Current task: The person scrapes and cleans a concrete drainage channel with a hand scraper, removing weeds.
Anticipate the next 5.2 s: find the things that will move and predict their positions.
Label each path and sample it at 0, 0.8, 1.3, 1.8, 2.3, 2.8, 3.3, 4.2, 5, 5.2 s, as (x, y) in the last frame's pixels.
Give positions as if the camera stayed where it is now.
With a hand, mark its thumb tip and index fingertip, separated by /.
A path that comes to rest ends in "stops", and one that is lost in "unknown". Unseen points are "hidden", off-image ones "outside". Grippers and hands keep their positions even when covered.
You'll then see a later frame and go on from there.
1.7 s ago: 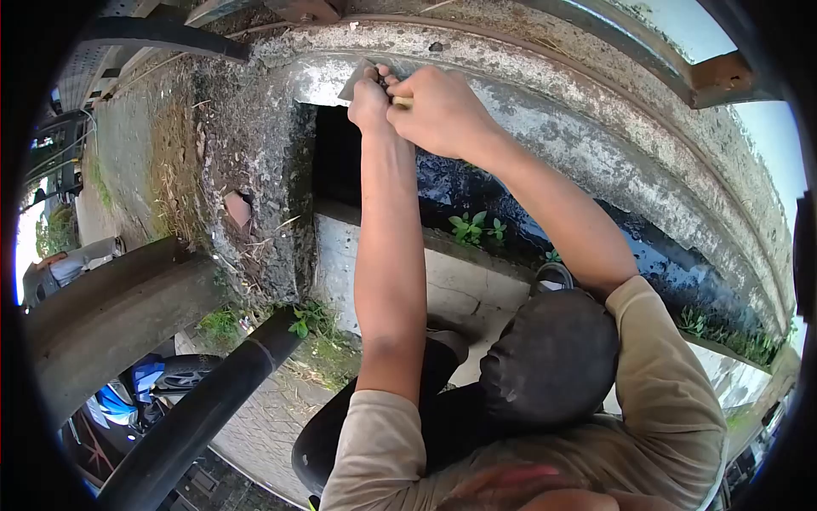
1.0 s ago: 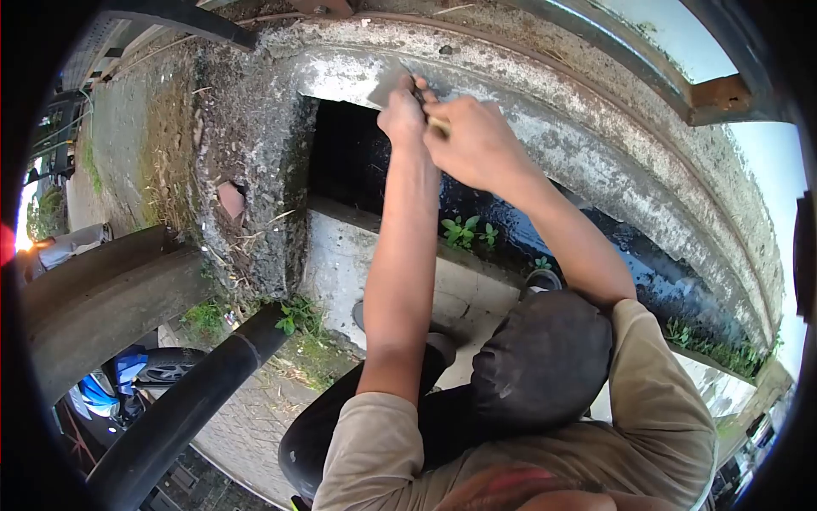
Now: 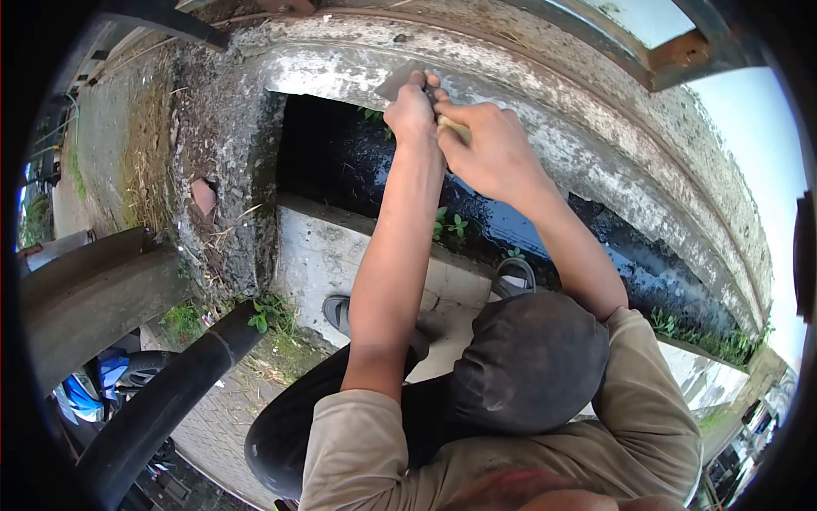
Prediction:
metal hand scraper with wooden handle: (424, 102) (564, 174) (706, 283) (702, 299) (689, 287) (709, 315) (705, 300) (721, 337) (676, 292) (664, 279)
left hand: (415, 72)/(428, 74) (560, 142)/(568, 149) (610, 222)/(638, 196) (487, 129)/(487, 83) (351, 37)/(315, 25) (330, 28)/(283, 43) (332, 29)/(288, 44) (330, 29)/(284, 44) (363, 42)/(327, 51) (492, 111)/(440, 66)
right hand: (448, 136)/(445, 124) (580, 214)/(580, 195) (701, 309)/(703, 294) (697, 307)/(697, 302) (683, 298)/(686, 292) (706, 324)/(707, 318) (705, 311)/(706, 304) (717, 336)/(716, 333) (677, 307)/(682, 297) (662, 299)/(670, 282)

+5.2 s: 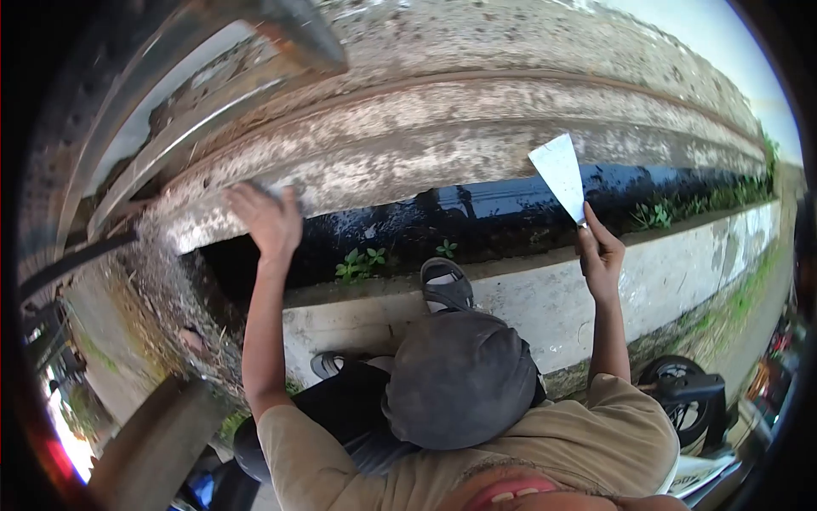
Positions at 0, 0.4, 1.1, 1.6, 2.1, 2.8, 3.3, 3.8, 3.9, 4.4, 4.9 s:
metal hand scraper with wooden handle: (573, 207) (469, 216) (386, 224) (381, 225) (367, 223) (363, 232) (370, 227) (406, 177) (408, 181) (415, 196) (359, 264)
left hand: (290, 185)/(237, 183) (263, 219)/(244, 186) (168, 242)/(150, 248) (163, 247)/(148, 258) (190, 223)/(163, 227) (232, 216)/(192, 210) (221, 209)/(184, 223) (295, 238)/(258, 208) (311, 248)/(275, 222) (315, 244)/(300, 219) (292, 312)/(293, 303)
right hand: (581, 232)/(584, 206) (490, 235)/(487, 209) (416, 242)/(397, 215) (409, 247)/(392, 222) (391, 244)/(375, 216) (387, 252)/(370, 225) (392, 254)/(380, 222) (430, 220)/(420, 177) (433, 223)/(424, 181) (440, 233)/(431, 192) (387, 281)/(372, 254)

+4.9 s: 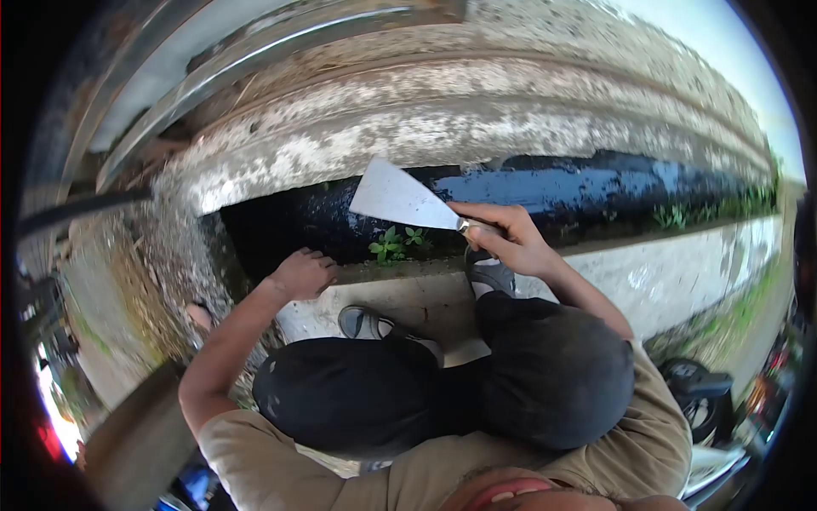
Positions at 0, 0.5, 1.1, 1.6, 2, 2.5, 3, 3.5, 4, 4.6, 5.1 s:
metal hand scraper with wooden handle: (440, 216) (643, 205) (659, 183) (659, 176) (703, 204) (690, 195) (720, 186) (707, 183) (725, 186) (692, 184) (716, 185)
left hand: (328, 285)/(329, 276) (381, 225)/(404, 216) (389, 202)/(398, 146) (394, 202)/(404, 146) (486, 140)/(493, 83) (493, 153)/(501, 100) (466, 153)/(477, 102) (467, 169)/(463, 113) unknown
right hand: (472, 235)/(454, 207) (638, 227)/(631, 224) (665, 197)/(660, 181) (663, 192)/(657, 174) (697, 207)/(685, 201) (690, 206)/(687, 193) (717, 189)/(713, 183) (708, 189)/(703, 179) (721, 188)/(722, 186) (694, 194)/(696, 184) (718, 193)/(718, 192)

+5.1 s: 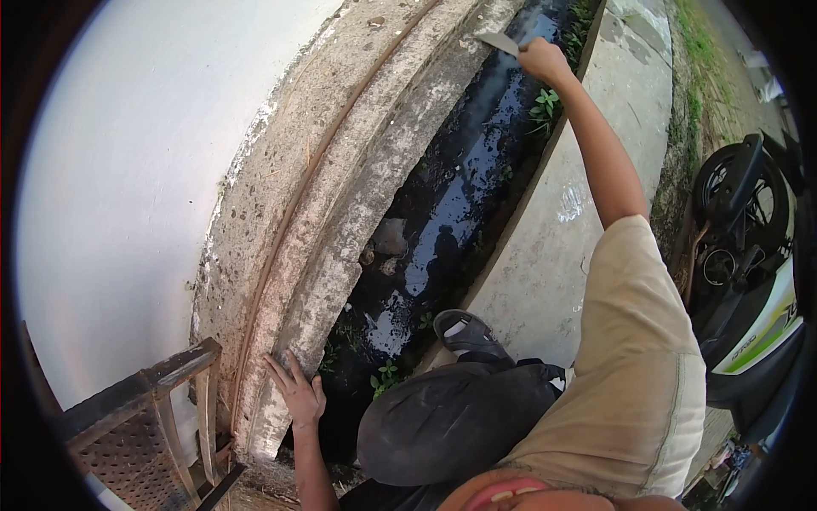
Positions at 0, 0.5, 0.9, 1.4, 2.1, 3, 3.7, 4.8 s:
metal hand scraper with wooden handle: (513, 49) (492, 53) (500, 46) (489, 45) (475, 100) (333, 329) (311, 370) (309, 436)
right hand: (522, 54)/(525, 48) (505, 65)/(504, 59) (509, 51)/(503, 39) (499, 54)/(495, 44) (484, 108)/(489, 100) (349, 339)/(324, 321) (328, 380)/(306, 365) (306, 448)/(323, 431)

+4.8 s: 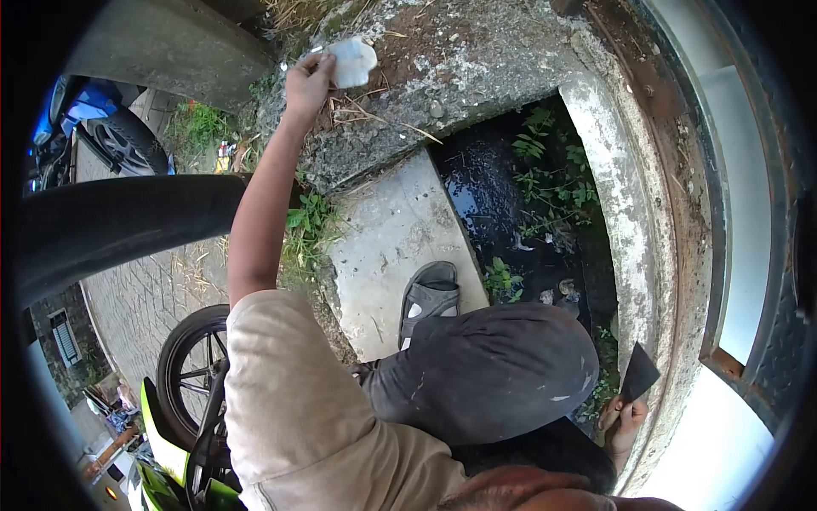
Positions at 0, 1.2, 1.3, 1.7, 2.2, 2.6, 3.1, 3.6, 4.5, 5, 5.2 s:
metal hand scraper with wooden handle: (628, 393) (683, 296) (670, 288) (642, 261) (646, 238) (628, 219) (627, 203) (628, 206) (624, 202) stops
flat pink and gray tile shard: (350, 63) (312, 109) stops
left hand: (332, 58)/(335, 59) (702, 298)/(688, 306) (686, 262)/(684, 271) (638, 222)/(646, 234) (643, 206)/(645, 212) (628, 176)/(631, 186) (626, 172)/(626, 179) stops
right hand: (632, 403)/(617, 407) (654, 345)/(681, 315) (650, 339)/(676, 316) (644, 303)/(650, 298) (646, 275)/(655, 271) (630, 255)/(636, 256) (629, 242)/(635, 243) stops

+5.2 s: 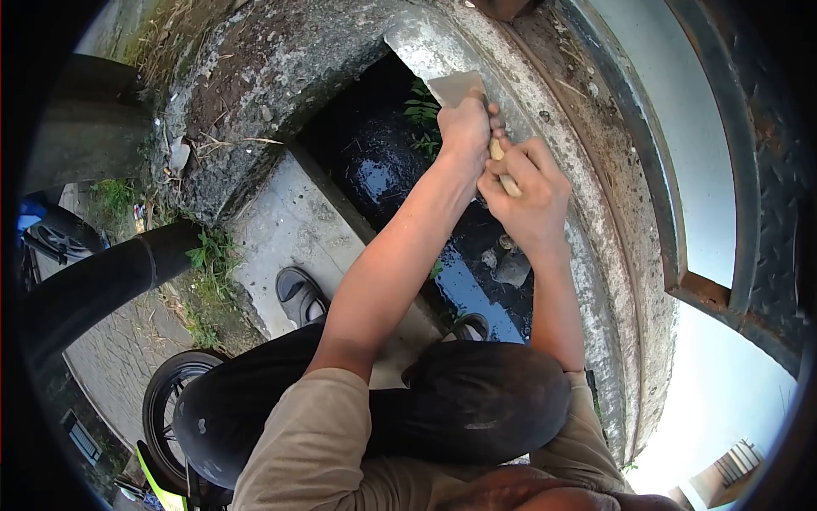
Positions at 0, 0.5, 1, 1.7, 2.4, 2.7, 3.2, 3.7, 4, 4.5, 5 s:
metal hand scraper with wooden handle: (481, 124) (469, 131) (460, 138) (445, 149) (442, 132) (442, 135) (497, 229) (586, 357) (615, 357) (590, 385) (568, 420)
left hand: (479, 93)/(484, 101) (465, 104)/(472, 112) (453, 104)/(468, 118) (433, 110)/(450, 126) (429, 95)/(449, 109) (433, 100)/(451, 113) (424, 171)/(471, 179) (494, 167)/(516, 160) (551, 241)/(546, 220) (460, 172)/(495, 169) (380, 106)/(430, 86)
right hand: (492, 170)/(501, 175) (488, 179)/(494, 176) (477, 184)/(486, 183) (458, 198)/(462, 187) (462, 185)/(463, 171) (456, 189)/(462, 178) (516, 270)/(523, 267) (608, 364)/(606, 353) (598, 395)/(603, 355) (569, 422)/(578, 378) (562, 425)/(565, 415)

